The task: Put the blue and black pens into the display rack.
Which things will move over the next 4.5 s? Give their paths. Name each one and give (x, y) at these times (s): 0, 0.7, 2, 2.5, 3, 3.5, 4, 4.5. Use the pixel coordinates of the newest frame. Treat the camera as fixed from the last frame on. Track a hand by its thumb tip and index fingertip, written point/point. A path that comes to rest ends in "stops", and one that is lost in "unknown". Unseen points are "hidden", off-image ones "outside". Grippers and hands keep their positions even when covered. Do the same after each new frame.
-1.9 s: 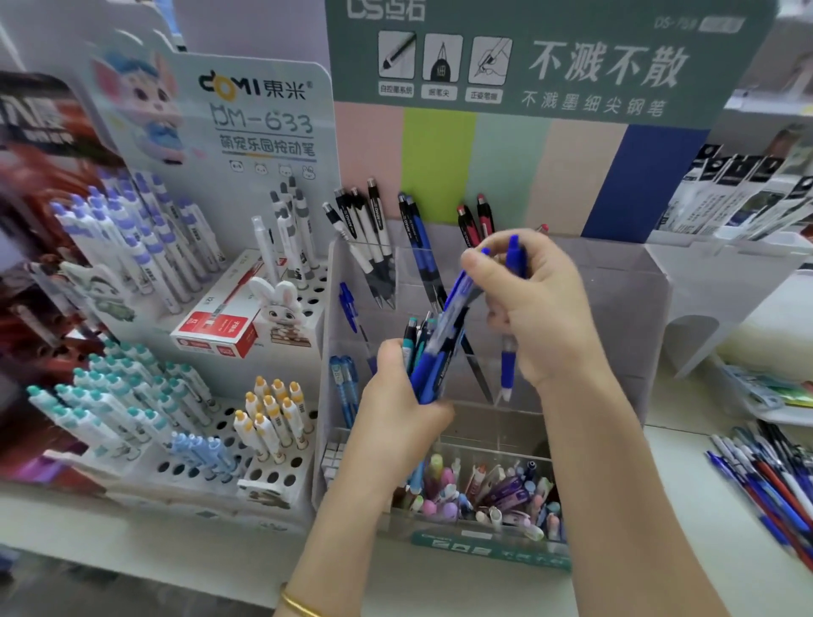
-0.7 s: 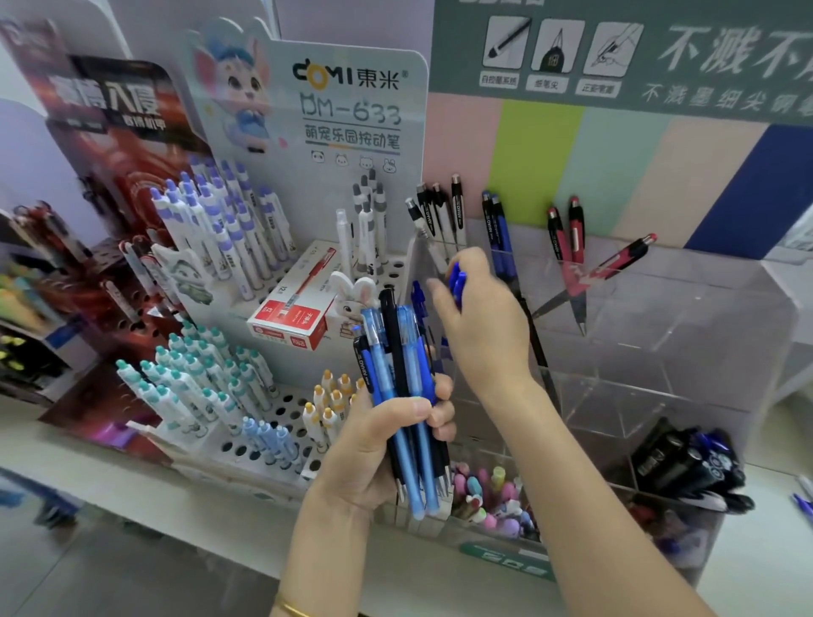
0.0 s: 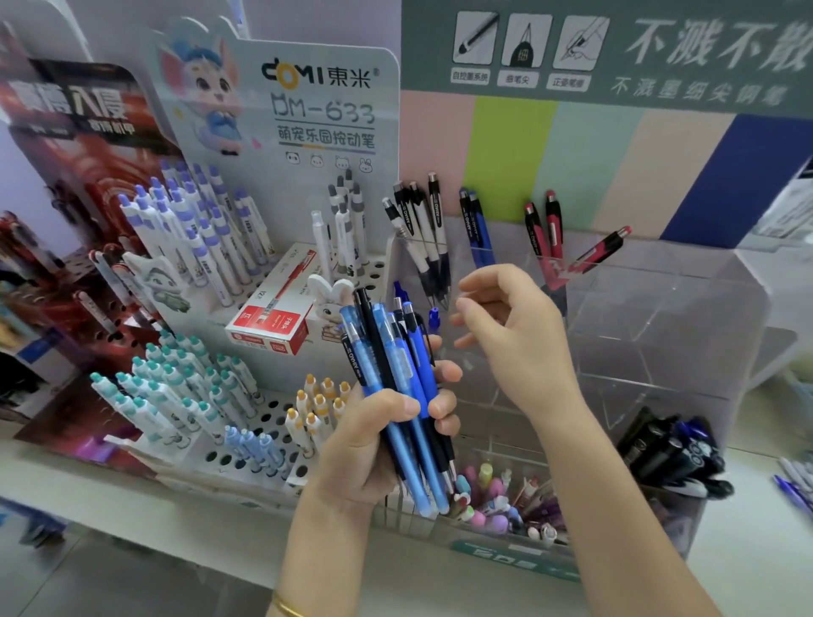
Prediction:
bunch of blue and black pens: (400, 394) (462, 401) (456, 319) (449, 300) (466, 335) (455, 338) (436, 343) (422, 352)
blue pens with black grips: (422, 363) (512, 384) (593, 341) (522, 345) (565, 347) (604, 274) (554, 140) (498, 217)
light blue translucent pens: (396, 407) (466, 414) hidden hidden (476, 336) (465, 345) (445, 354) (428, 358)
teal pens with black grips: hidden hidden (449, 306) (439, 287) (448, 315) (434, 323) (410, 322) (395, 325)
slim black pen: (380, 356) (465, 363) hidden hidden hidden hidden hidden hidden
left hand: (426, 404)/(444, 341) (503, 407)/(518, 391) (456, 334)/(436, 288) (464, 307)/(437, 273) (517, 348)/(512, 317) (516, 327)/(490, 316) (478, 333)/(467, 306) (476, 343)/(460, 296)
right hand: (462, 299)/(457, 288) (491, 369)/(485, 335) (495, 302)/(536, 296) (449, 299)/(479, 302) (484, 280)/(501, 292) (592, 195)/(598, 220) (523, 110)/(536, 110) (469, 190)/(499, 168)

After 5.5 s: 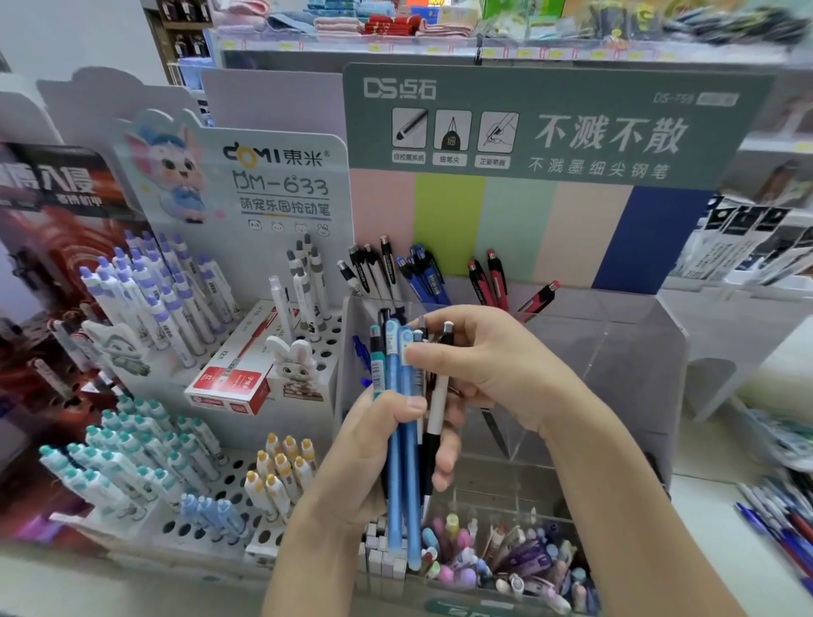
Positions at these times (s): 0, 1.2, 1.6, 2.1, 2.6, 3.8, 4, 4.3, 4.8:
bunch of blue and black pens: (401, 426) (394, 370) (366, 361) (343, 386) (323, 388) (323, 395) (346, 399) (394, 413) (323, 432)
white pens with black grips: (437, 407) (470, 365) (456, 302) (383, 257) (379, 296) (364, 278) (371, 298) stops
light blue translucent pens: (401, 439) (405, 363) (374, 348) (352, 392) (329, 394) (326, 402) (352, 407) (400, 436) (390, 415)
teal pens with black grips: (379, 379) (381, 364) (348, 356) (313, 368) (284, 367) (281, 377) (310, 385) (378, 397) (310, 427)
slim black pen: hidden hidden hidden hidden hidden hidden hidden (399, 380) (327, 417)
left hand: (435, 404)/(461, 420) (419, 378)/(425, 357) (388, 351)/(391, 358) (370, 363)/(379, 336) (347, 360)/(356, 336) (344, 373)/(363, 338) (382, 388)/(394, 360) (432, 399)/(435, 382) (342, 403)/(355, 396)
right hand: (400, 346)/(402, 339) (476, 290)/(470, 294) (466, 237)/(462, 238) (358, 207)/(368, 201) (365, 258)/(380, 239) (352, 251)/(360, 215) (369, 299)/(377, 313) (406, 357)/(435, 386) (413, 345)/(414, 364)

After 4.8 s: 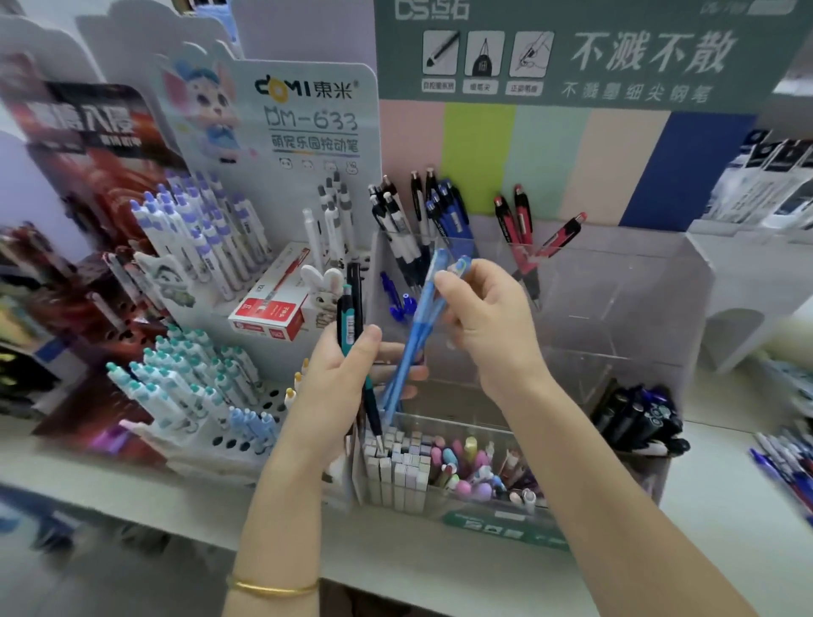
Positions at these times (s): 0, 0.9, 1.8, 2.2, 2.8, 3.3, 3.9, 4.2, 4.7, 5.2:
bunch of blue and black pens: (356, 350) (347, 381) (506, 342) hidden hidden hidden hidden hidden hidden hidden
light blue translucent pens: (418, 333) (400, 408) (385, 367) stops
teal pens with black grips: (347, 337) (349, 374) (526, 357) (628, 255) (580, 249) (579, 243) (577, 236) stops
slim black pen: (360, 337) (345, 374) (510, 315) (517, 304) (517, 301) (495, 301) (498, 306) (556, 233) (498, 321) (492, 316)
red pen with black grip: (549, 248) (549, 248) (549, 248) (549, 248) (549, 248) (525, 238) (531, 229) stops
left hand: (373, 323)/(384, 321) (377, 372)/(393, 332) (511, 341)/(509, 346) (538, 320)/(525, 335) (541, 301)/(539, 309) (517, 298)/(519, 301) (502, 311)/(529, 298) (476, 325)/(484, 303) (466, 327)/(475, 304) (464, 335)/(476, 313)
right hand: (440, 272)/(441, 289) (397, 375)/(401, 360) (501, 328)/(520, 335) (676, 196)/(688, 210) (585, 219)/(606, 208) (538, 205)/(539, 213) (490, 253)/(490, 262) (564, 198)/(562, 201) (490, 296)/(504, 312) (484, 299)/(506, 319)

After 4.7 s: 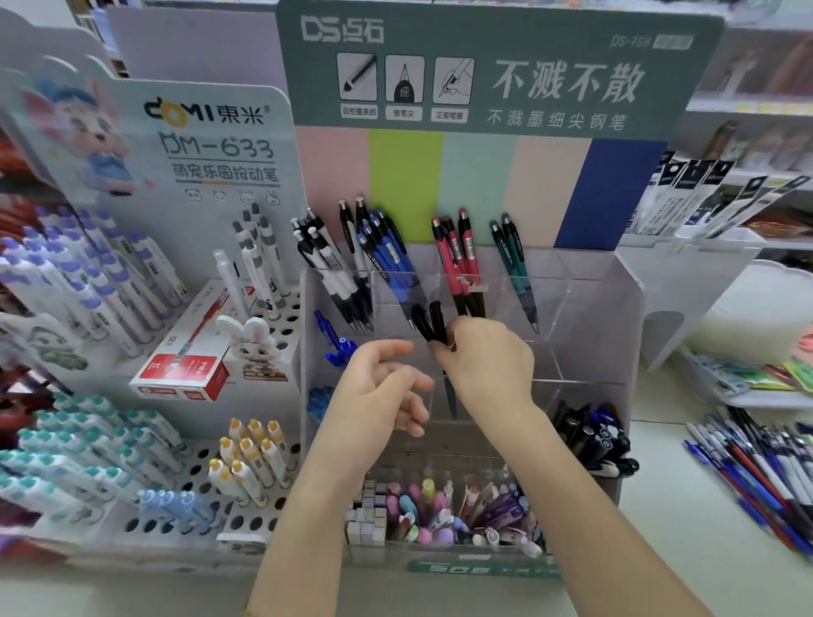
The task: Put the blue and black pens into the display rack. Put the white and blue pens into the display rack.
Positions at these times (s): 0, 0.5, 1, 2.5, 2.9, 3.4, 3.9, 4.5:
bunch of mostly white and blue pens: (737, 481) (737, 481) (737, 481) (720, 478) (704, 473) (701, 471) (692, 471) (702, 490)
left hand: (410, 369)/(417, 342) (408, 378)/(419, 352) (600, 419)/(621, 405) (748, 459)/(687, 426) (733, 468)/(681, 428) (730, 469)/(678, 424) (717, 475)/(685, 443) (745, 475)/(708, 456)
right hand: (434, 328)/(450, 343) (428, 332)/(452, 349) (632, 389)/(620, 386) outside/(808, 427) outside/(811, 430) outside/(801, 432) outside/(794, 434) (804, 440)/(785, 436)

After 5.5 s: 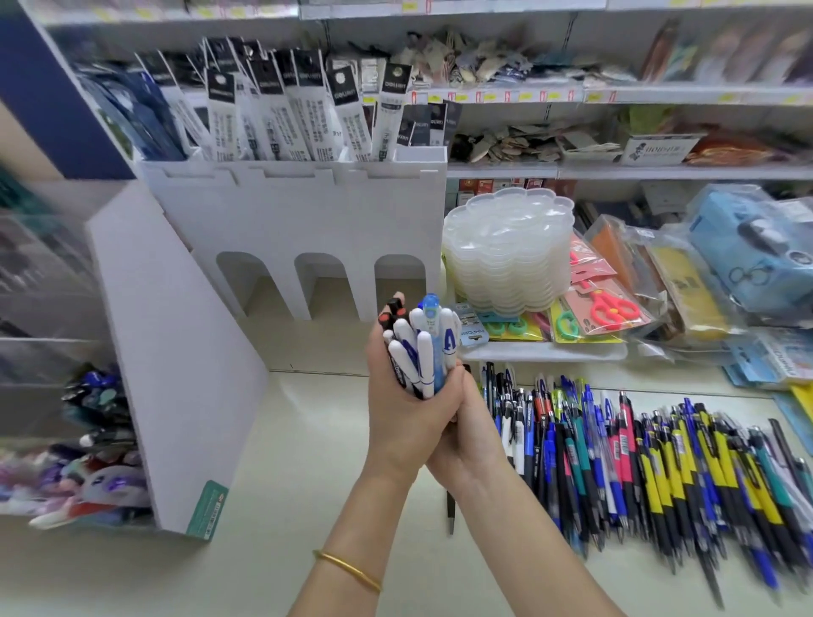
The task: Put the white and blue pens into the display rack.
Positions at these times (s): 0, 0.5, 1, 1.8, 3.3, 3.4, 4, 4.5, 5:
bunch of mostly white and blue pens: (420, 352) (418, 349) (270, 419) outside outside outside outside outside outside
white pens with blue clips: hidden (455, 331) (287, 388) outside outside outside outside outside outside
left hand: (460, 374)/(409, 328) (460, 372)/(418, 325) (313, 419)/(299, 384) outside outside outside outside outside outside
right hand: (440, 354)/(406, 342) (434, 353)/(398, 341) (335, 364)/(307, 366) outside outside outside outside outside (0, 384)/outside

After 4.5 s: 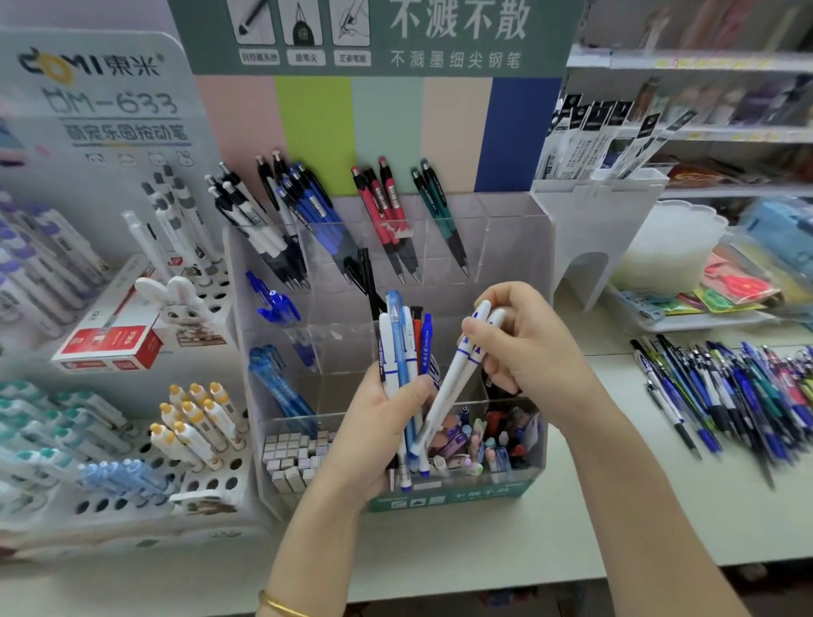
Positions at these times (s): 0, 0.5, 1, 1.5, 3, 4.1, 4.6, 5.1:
bunch of mostly white and blue pens: (401, 388) (387, 389) (398, 388) (404, 385) (382, 376) (375, 391) (351, 386) (355, 389)
white pens with blue clips: (457, 379) (433, 376) (430, 382) (430, 382) (430, 382) (430, 382) (430, 382) hidden
white pens with blue clips: (391, 375) (374, 382) (396, 369) (411, 372) (461, 350) hidden hidden hidden
clear pen with blue grip: (426, 356) (407, 363) (423, 344) hidden (400, 352) (403, 359) (402, 358) (410, 381)
left hand: (427, 376)/(426, 365) (413, 383)/(409, 367) (438, 388)/(430, 363) (446, 384)/(429, 354) (421, 364)/(411, 357) (404, 404)/(413, 388) (380, 366)/(382, 354) (379, 392)/(378, 384)
right hand: (467, 316)/(481, 309) (450, 354)/(451, 344) (408, 332)/(407, 291) (392, 344)/(415, 313) (449, 324)/(456, 315) (385, 333)/(394, 330) (405, 308)/(395, 325) (383, 319)/(364, 325)

